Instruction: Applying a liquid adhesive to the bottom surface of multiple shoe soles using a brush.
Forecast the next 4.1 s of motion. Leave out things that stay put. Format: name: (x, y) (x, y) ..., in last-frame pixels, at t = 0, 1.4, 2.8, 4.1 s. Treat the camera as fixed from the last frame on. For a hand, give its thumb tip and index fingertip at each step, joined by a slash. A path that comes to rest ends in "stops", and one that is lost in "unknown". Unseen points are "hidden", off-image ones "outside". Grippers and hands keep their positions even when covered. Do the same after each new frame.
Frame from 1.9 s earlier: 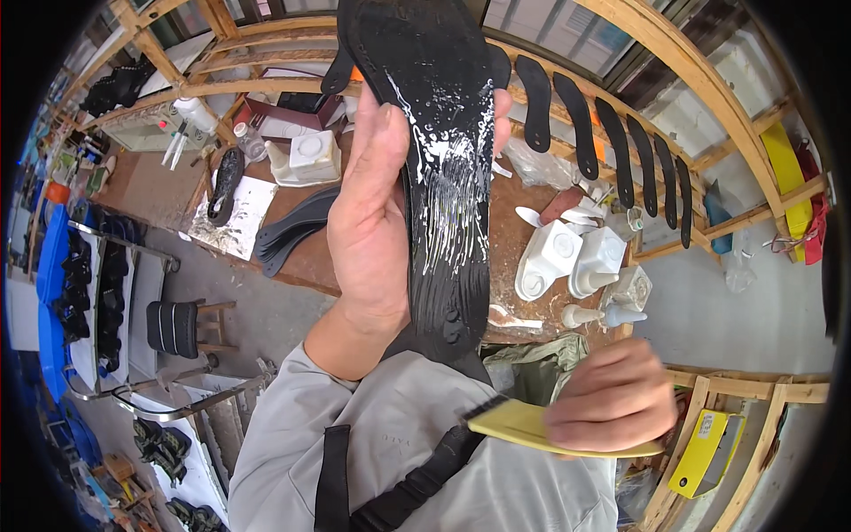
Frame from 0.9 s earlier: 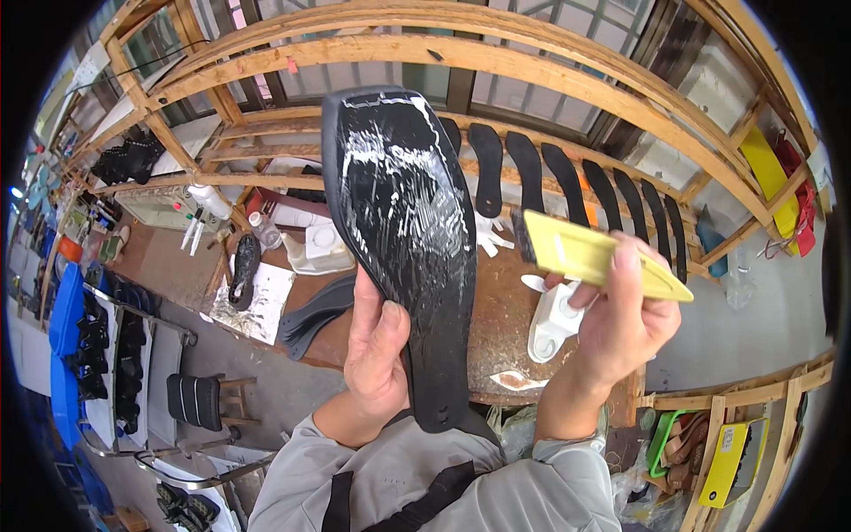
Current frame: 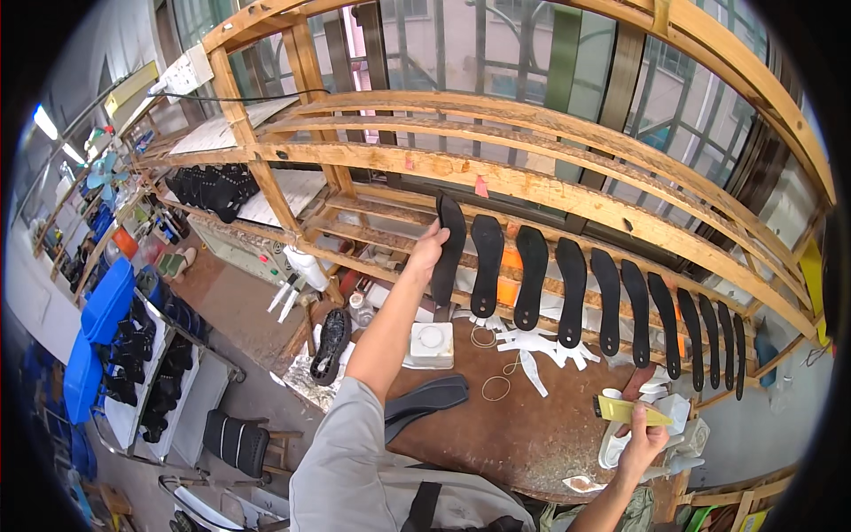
black shoe sole: hidden (376, 394) (566, 466) (647, 447)
yellow glue brush: (630, 412) (494, 302) (611, 469) (650, 492)
left hand: (447, 231)/(447, 218) (347, 359)/(383, 348) (570, 439)/(580, 452) (637, 437)/(654, 444)
right hand: (640, 407)/(635, 404) (478, 316)/(501, 313) (611, 470)/(613, 467) (649, 500)/(658, 487)

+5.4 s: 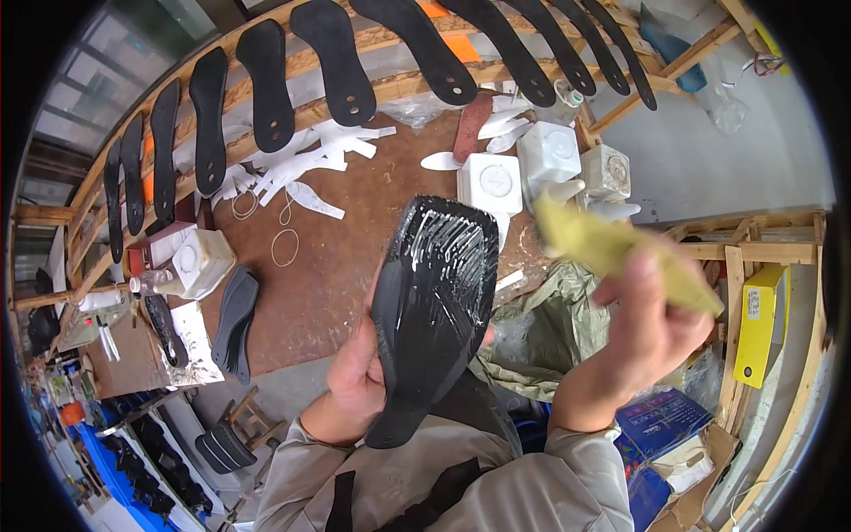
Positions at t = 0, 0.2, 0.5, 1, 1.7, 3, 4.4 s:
black shoe sole: (428, 317) (437, 319) (429, 300) (426, 295) (411, 317) (340, 276) (290, 264)
yellow glue brush: (622, 253) (563, 301) (485, 355) (499, 392) (480, 378) (467, 442) (423, 458)
left hand: (353, 315)/(422, 254) (367, 322)/(434, 252) (294, 293)/(425, 236) (309, 282)/(413, 232) (339, 310)/(436, 253) (284, 310)/(377, 229) (201, 318)/(294, 210)
right hand: (642, 264)/(631, 252) (565, 323)/(586, 289) (466, 399)/(462, 380) (511, 421)/(500, 410) (473, 400)/(485, 363) (459, 444)/(463, 427) (440, 470)/(429, 453)

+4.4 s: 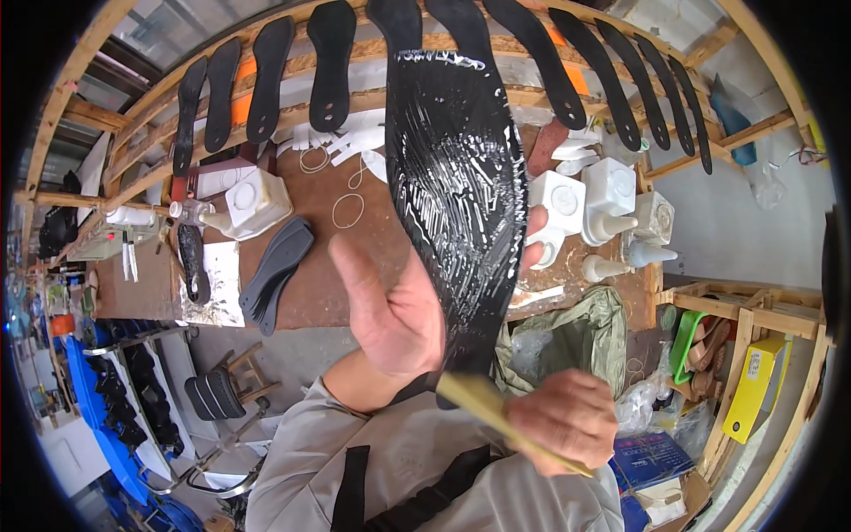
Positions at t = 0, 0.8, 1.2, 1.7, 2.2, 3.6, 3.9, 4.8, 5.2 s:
black shoe sole: (463, 213) (462, 242) (497, 237) (492, 217) (317, 277) (210, 319) (220, 329) (175, 467) (163, 444)
yellow glue brush: (505, 419) (546, 269) (580, 277) (551, 430) (475, 499) (472, 515) (459, 501) (604, 526) outside
left hand: (329, 244)/(478, 169) (436, 229)/(478, 220) (472, 229)/(514, 223) (422, 270)/(556, 217) (243, 346)/(412, 201) (113, 280)/(154, 131) (111, 290)/(138, 145) (187, 499)/(123, 403) (198, 500)/(165, 395)
right hand: (516, 433)/(516, 413) (547, 267)/(544, 267) (591, 268)/(581, 268) (556, 440)/(567, 421) (487, 514)/(496, 505) (484, 530)/(479, 528) (490, 512)/(478, 520) (603, 531)/(622, 503) outside

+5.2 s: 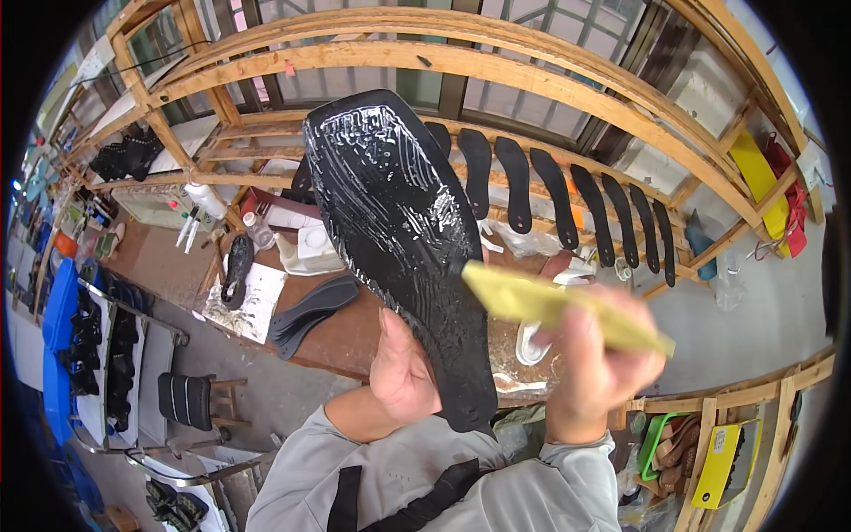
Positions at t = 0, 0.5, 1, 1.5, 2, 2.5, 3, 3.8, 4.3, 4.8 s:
black shoe sole: (412, 253) (395, 224) (406, 236) (418, 263) (408, 292) (387, 288) (276, 245) (283, 158) (277, 153) (277, 153)
yellow glue brush: (558, 307) (503, 394) (498, 434) (536, 428) (539, 415) (557, 432) (517, 334) (476, 308) (460, 306) (489, 339)
left hand: (372, 308)/(439, 233) (355, 289)/(431, 206) (345, 226)/(411, 170) (349, 226)/(405, 173) (347, 244)/(403, 192) (319, 243)/(373, 189) (236, 209)/(264, 168) (264, 127)/(282, 127) (363, 215)/(361, 176) (433, 234)/(435, 192)
right hand: (576, 305)/(588, 282) (498, 415)/(501, 394) (512, 447)/(510, 425) (542, 443)/(544, 426) (555, 440)/(560, 421) (580, 438)/(577, 421) (524, 334)/(521, 331) (482, 306)/(480, 311) (459, 305)/(459, 310) (490, 337)/(489, 341)

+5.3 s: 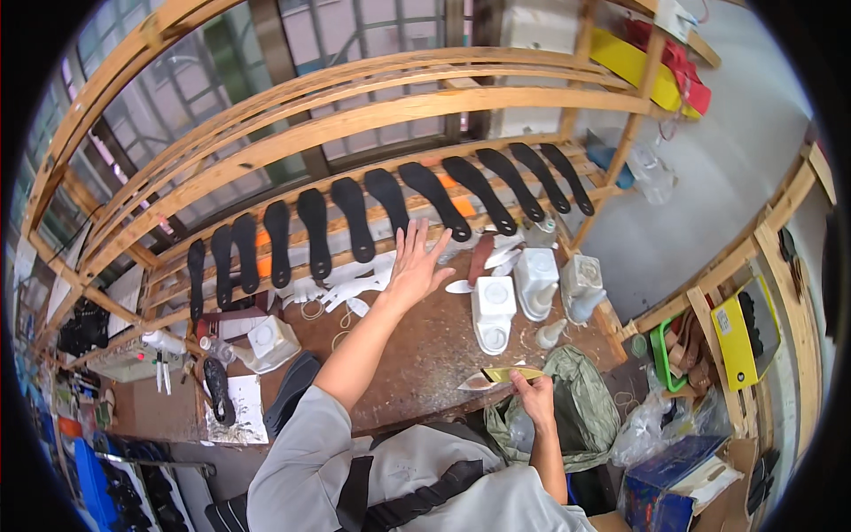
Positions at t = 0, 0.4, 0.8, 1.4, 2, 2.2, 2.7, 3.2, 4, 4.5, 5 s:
yellow glue brush: (513, 375) (558, 390) (544, 386) (417, 372) (402, 369) (419, 365) (465, 382) (462, 338) (504, 353) (504, 337) (507, 338)
stack of dark shoe soles: (291, 391) (291, 391) (291, 391) (296, 393) (290, 396) (288, 397) (325, 398) (385, 374) (392, 352) (400, 368) (392, 369)
left hand: (449, 270)/(447, 230) (524, 250)/(529, 215) (487, 373)/(478, 344) (307, 391)/(298, 389) (315, 395)/(300, 392) (313, 396)/(297, 392) (343, 399)/(335, 394) (397, 390)/(389, 376) (380, 372)/(397, 365) (387, 372)/(382, 365) (339, 421)/(342, 416)
right hand: (514, 372)/(512, 376) (561, 388)/(557, 390) (547, 383)/(543, 390) (406, 370)/(410, 374) (390, 367)/(394, 377) (408, 365)/(412, 373) (457, 377)/(460, 384) (465, 333)/(457, 334) (503, 345)/(499, 348) (506, 332)/(518, 333) (560, 313)/(557, 323)

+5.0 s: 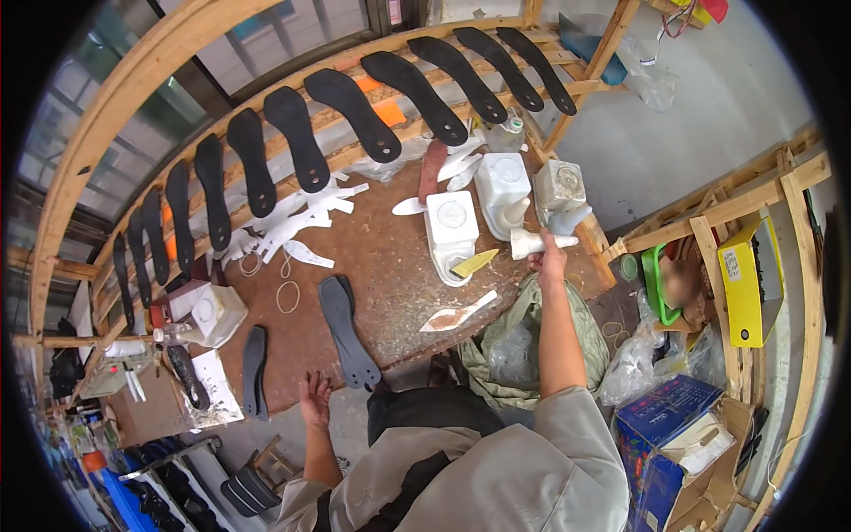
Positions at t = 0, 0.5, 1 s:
left hand: (303, 380)/(307, 371) (316, 393)/(315, 393) (273, 396)/(293, 385)
right hand: (536, 232)/(533, 243) (459, 275)/(474, 263) (289, 341)/(264, 379)

